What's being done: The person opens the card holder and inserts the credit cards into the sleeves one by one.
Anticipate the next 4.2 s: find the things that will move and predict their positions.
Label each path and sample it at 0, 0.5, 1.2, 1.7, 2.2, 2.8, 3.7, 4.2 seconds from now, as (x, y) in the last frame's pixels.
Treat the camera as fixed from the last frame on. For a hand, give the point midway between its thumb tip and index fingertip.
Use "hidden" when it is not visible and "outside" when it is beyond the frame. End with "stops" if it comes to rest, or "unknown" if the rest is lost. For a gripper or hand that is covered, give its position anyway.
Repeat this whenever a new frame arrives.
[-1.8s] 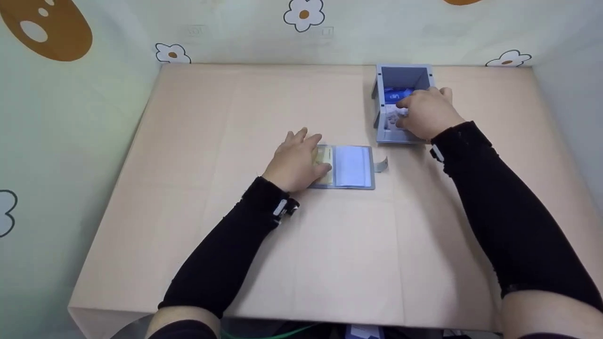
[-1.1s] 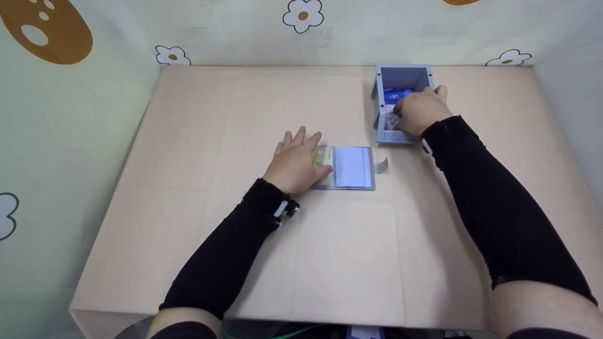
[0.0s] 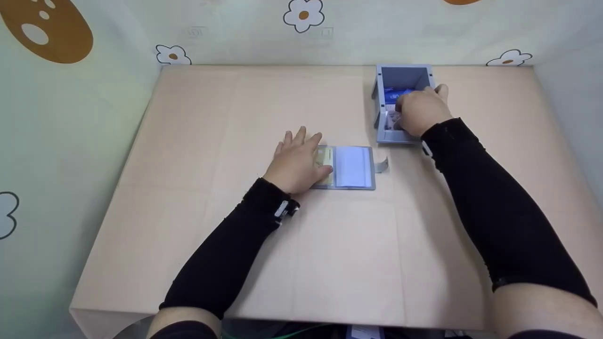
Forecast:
white patterned card: (396, 118) (397, 118) (401, 109) (399, 98) (353, 133) (333, 146) (327, 162) (330, 164)
right hand: (392, 122) (393, 116) (405, 107) (403, 99) (359, 131) (348, 146) (354, 167) (353, 167)

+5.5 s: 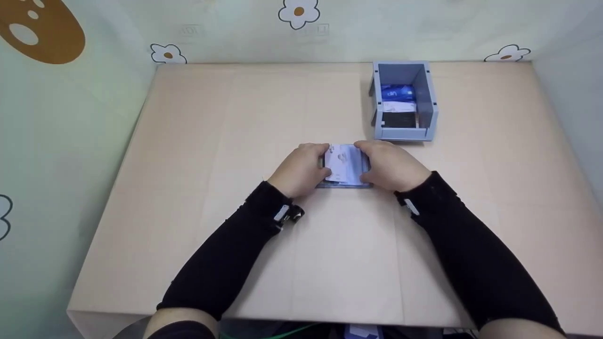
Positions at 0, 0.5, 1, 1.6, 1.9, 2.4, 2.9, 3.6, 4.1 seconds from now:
left hand: (325, 160) (327, 162) (330, 163) (333, 165) (334, 166) (335, 166) (338, 164) (311, 150) (313, 155)
right hand: (356, 163) (357, 162) (357, 162) (357, 161) (355, 160) (354, 153) (355, 147) (356, 148) (352, 143)

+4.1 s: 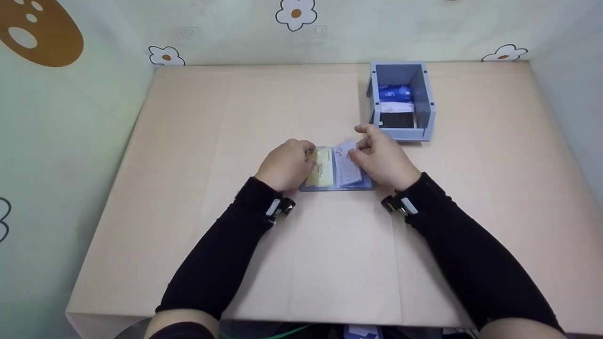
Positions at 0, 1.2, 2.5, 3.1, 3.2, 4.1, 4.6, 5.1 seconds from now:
white patterned card: (347, 163) (331, 162) (320, 168) stops
right hand: (350, 143) (336, 150) (376, 122) (383, 120) stops

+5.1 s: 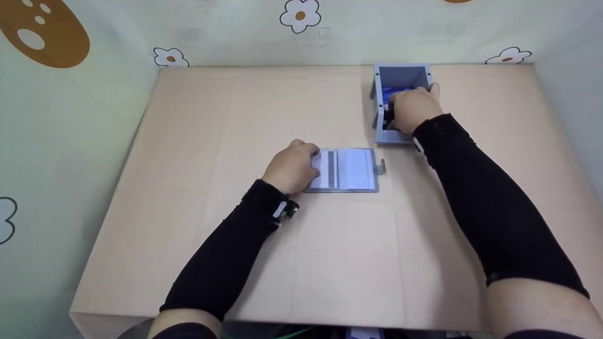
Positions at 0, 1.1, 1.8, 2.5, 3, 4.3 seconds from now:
black chip card: (391, 116) (401, 101) (380, 128) (354, 158) (350, 165) (344, 166)
right hand: (388, 122) (401, 92) (379, 115) (351, 148) (346, 155) (343, 158)

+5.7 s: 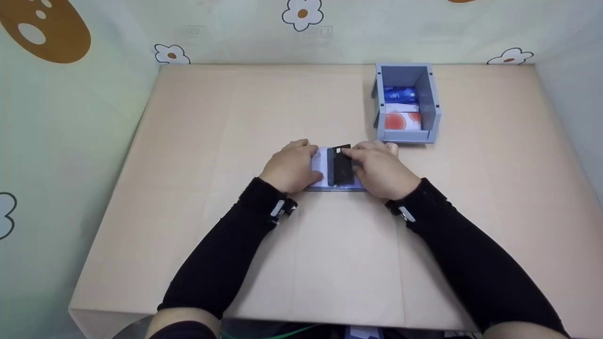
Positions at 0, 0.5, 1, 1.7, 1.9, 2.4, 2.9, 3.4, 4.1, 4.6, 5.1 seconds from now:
black chip card: (340, 166) (335, 167) (330, 167) (328, 168) stops
right hand: (344, 162) (340, 170) (339, 173) (336, 174) (335, 175) (335, 177) (332, 180) (330, 188) (366, 142) (390, 112) (389, 120)

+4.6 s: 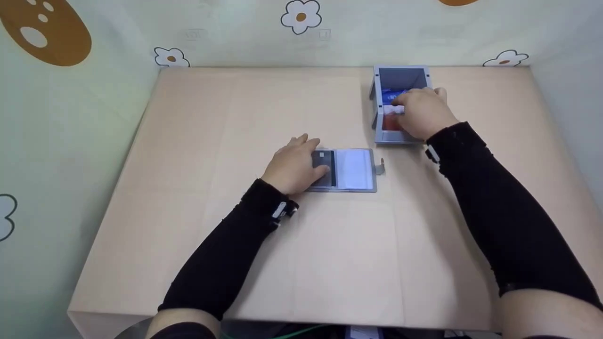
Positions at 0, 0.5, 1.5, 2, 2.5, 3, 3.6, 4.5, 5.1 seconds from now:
white card with red circles: (395, 122) (395, 122) (392, 122) (392, 122) (394, 120) (396, 119) (399, 108) (377, 114) (343, 142)
right hand: (388, 113) (387, 122) (390, 122) (393, 119) (395, 115) (398, 115) (401, 105) (378, 101) (343, 132)

